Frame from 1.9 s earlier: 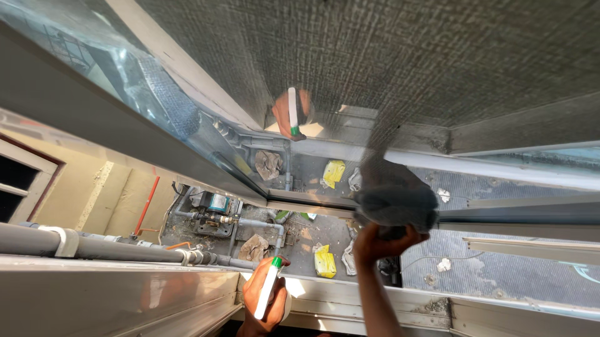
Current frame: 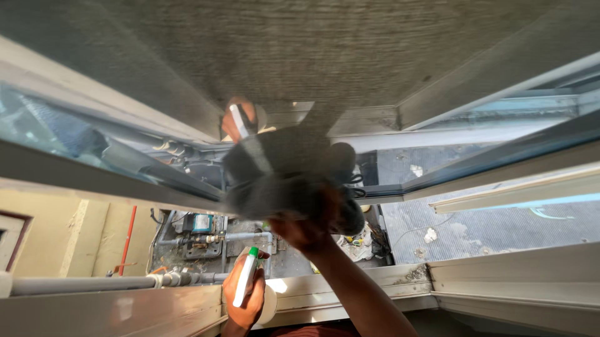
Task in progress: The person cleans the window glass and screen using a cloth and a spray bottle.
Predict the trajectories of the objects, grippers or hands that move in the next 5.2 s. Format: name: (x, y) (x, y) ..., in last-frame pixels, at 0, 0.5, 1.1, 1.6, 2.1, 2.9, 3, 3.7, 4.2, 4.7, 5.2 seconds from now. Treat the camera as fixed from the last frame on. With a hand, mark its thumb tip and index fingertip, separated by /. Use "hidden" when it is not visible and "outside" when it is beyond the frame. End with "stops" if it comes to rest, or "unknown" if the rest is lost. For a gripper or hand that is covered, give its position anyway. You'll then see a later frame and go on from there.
white spray bottle with green nozzle: (247, 280) (248, 283) (260, 279) (266, 280) (264, 288) (261, 288) (265, 289) (263, 297) (261, 300) (265, 292) (273, 288)
dark gray cloth: (291, 198) (419, 193) (486, 231) (382, 227) (335, 223) (323, 185) (324, 184) (368, 182) (346, 170) (325, 222) (332, 228)
hinged glass window with mesh screen: (305, 103) (305, 103) (305, 103) (305, 103) (323, 105) (307, 72) (304, 71) (313, 90) (313, 90) (332, 81) (309, 95)
left hand: (259, 274)/(261, 254) (259, 275)/(261, 255) (272, 273)/(273, 255) (279, 273)/(283, 255) (277, 279)/(279, 259) (271, 282)/(270, 261) (273, 283)/(272, 262) (269, 290)/(269, 267) (267, 293)/(264, 269) (274, 287)/(269, 262) (282, 278)/(283, 256)
right hand: (302, 203)/(298, 187) (402, 186)/(428, 182) (469, 208)/(482, 210) (389, 210)/(390, 212) (331, 218)/(345, 213) (320, 186)/(335, 180) (324, 188)/(341, 179) (354, 179)/(414, 185) (319, 173)/(359, 171) (322, 227)/(329, 193) (326, 230)/(336, 205)

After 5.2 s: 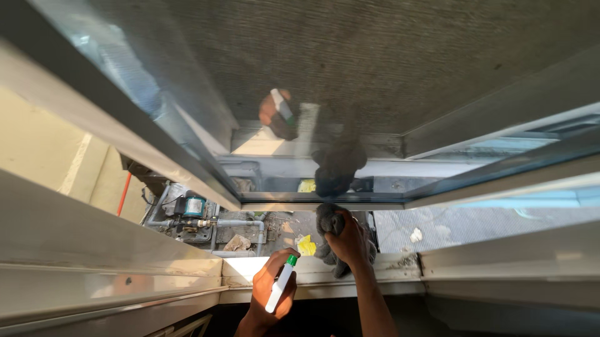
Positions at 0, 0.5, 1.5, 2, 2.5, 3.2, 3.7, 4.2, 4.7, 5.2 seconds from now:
white spray bottle with green nozzle: (281, 285) (307, 293) (317, 321) (315, 325) (294, 312) (278, 307) (271, 305) (270, 326) outside outside
dark gray cloth: (334, 232) (341, 254) (356, 298) (350, 285) (353, 255) (335, 224) (352, 251) (368, 259) (383, 283) (504, 220)
hinged glass window with mesh screen: (323, 103) (341, 115) (398, 133) (378, 127) (392, 102) (367, 74) (357, 97) stops
left hand: (290, 276)/(293, 254) (315, 271)/(318, 252) (327, 303)/(327, 283) (323, 309)/(323, 290) (300, 304)/(303, 280) (288, 294)/(288, 277) (276, 295)/(278, 277) (279, 312)/(282, 296) (318, 332)/(320, 322) (280, 325)/(280, 308)
right hand: (328, 233)/(338, 210) (341, 261)/(348, 236) (356, 315)/(356, 276) (352, 273)/(359, 258) (353, 223)/(362, 208) (334, 197)/(342, 182) (359, 245)/(380, 233) (363, 269)/(412, 252) (393, 284)/(421, 275) (457, 211)/(536, 242)

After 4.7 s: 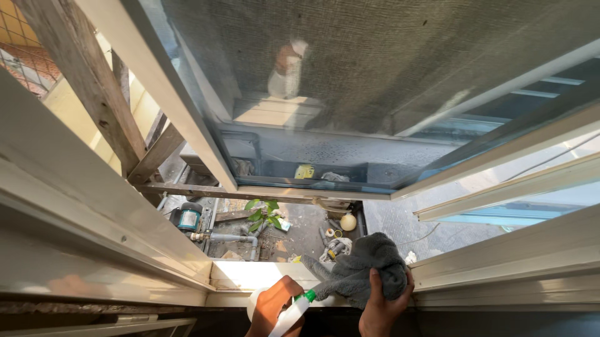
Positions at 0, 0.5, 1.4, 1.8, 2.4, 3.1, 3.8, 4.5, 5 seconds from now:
white spray bottle with green nozzle: (286, 315) (254, 311) (247, 301) (245, 301) (245, 299) (243, 297) (242, 301) stops
dark gray cloth: (366, 270) (466, 196) (364, 179) (398, 130) (344, 125) (311, 129) (414, 151) (338, 189) (275, 216)
left hand: (299, 304)/(300, 293) (263, 301)/(264, 283) (253, 287)/(252, 273) (251, 285)/(248, 271) (251, 286)/(248, 271) (248, 289)/(245, 271) (251, 288)/(247, 272) (251, 290)/(250, 273) (253, 291)/(252, 274)
right hand: (374, 269)/(401, 263) (426, 192)/(493, 212) (343, 175)/(357, 163) (331, 174)/(339, 157) (292, 161)/(297, 147) (277, 159)/(283, 148) (385, 156)/(414, 158) (358, 186)/(369, 203) (304, 190)/(297, 187)

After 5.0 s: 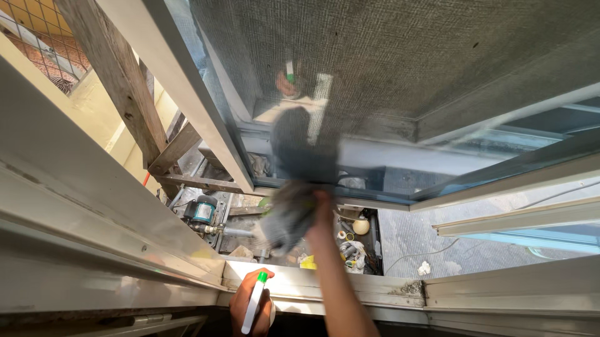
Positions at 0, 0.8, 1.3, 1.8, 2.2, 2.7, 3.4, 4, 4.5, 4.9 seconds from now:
white spray bottle with green nozzle: (255, 303) (287, 306) (252, 301) (254, 308) (252, 305) (252, 306) (245, 307) (252, 289) (264, 262) (263, 258)
dark gray cloth: (289, 215) (380, 259) (383, 284) (426, 183) (439, 177) (368, 184) (353, 172) (367, 198) (456, 187) (457, 198)
left hand: (264, 291)/(264, 273) (293, 300)/(297, 286) (264, 290)/(264, 273) (262, 298)/(267, 283) (260, 293)/(263, 279) (258, 297)/(263, 281) (255, 295)/(252, 283) (263, 276)/(268, 260) (270, 257)/(274, 239) (274, 256)/(274, 233)
right hand: (320, 191)/(313, 187) (383, 247)/(423, 258) (392, 271)/(425, 276) (381, 181)/(414, 176) (403, 166)/(439, 164) (344, 179)/(361, 172) (322, 169)/(340, 166) (362, 189)/(377, 187) (451, 165)/(506, 181) (459, 180)/(506, 188)

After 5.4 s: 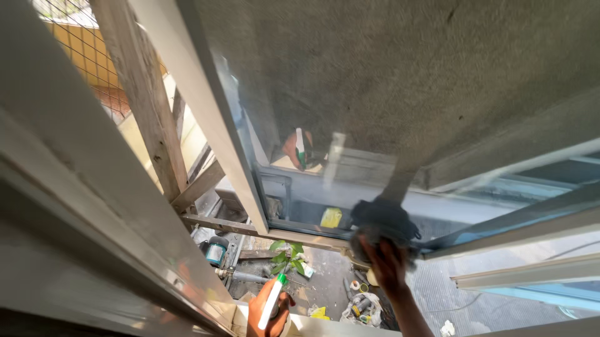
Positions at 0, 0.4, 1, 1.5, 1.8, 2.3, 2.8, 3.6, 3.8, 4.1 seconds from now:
dark gray cloth: (382, 242) (367, 210) (412, 208) (390, 253) (423, 205) (403, 237) (310, 222) (353, 232) (437, 242) (398, 254)
right hand: (373, 236)/(368, 229) (335, 213)/(327, 204) (353, 214)/(375, 205) (369, 235)/(387, 226) (372, 215)/(393, 204) (396, 225)/(428, 224) (288, 225)/(273, 217) (332, 237)/(335, 227) (410, 243)/(444, 241) (417, 248)/(455, 253)

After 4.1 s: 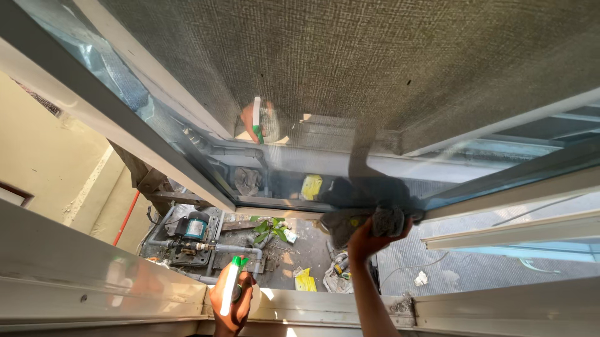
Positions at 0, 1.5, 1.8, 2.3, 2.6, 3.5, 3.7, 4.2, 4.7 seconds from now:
dark gray cloth: (366, 223) (351, 215) (309, 196) (298, 203) (251, 192) (360, 227) (407, 213) (382, 228) (338, 210)
right hand: (384, 216)/(421, 219) (326, 225)/(346, 207) (281, 211)/(294, 178) (270, 211)/(286, 192) (228, 208)/(215, 195) (376, 220)/(406, 225) (391, 206)/(440, 215) (381, 218)/(410, 210) (310, 218)/(298, 212)

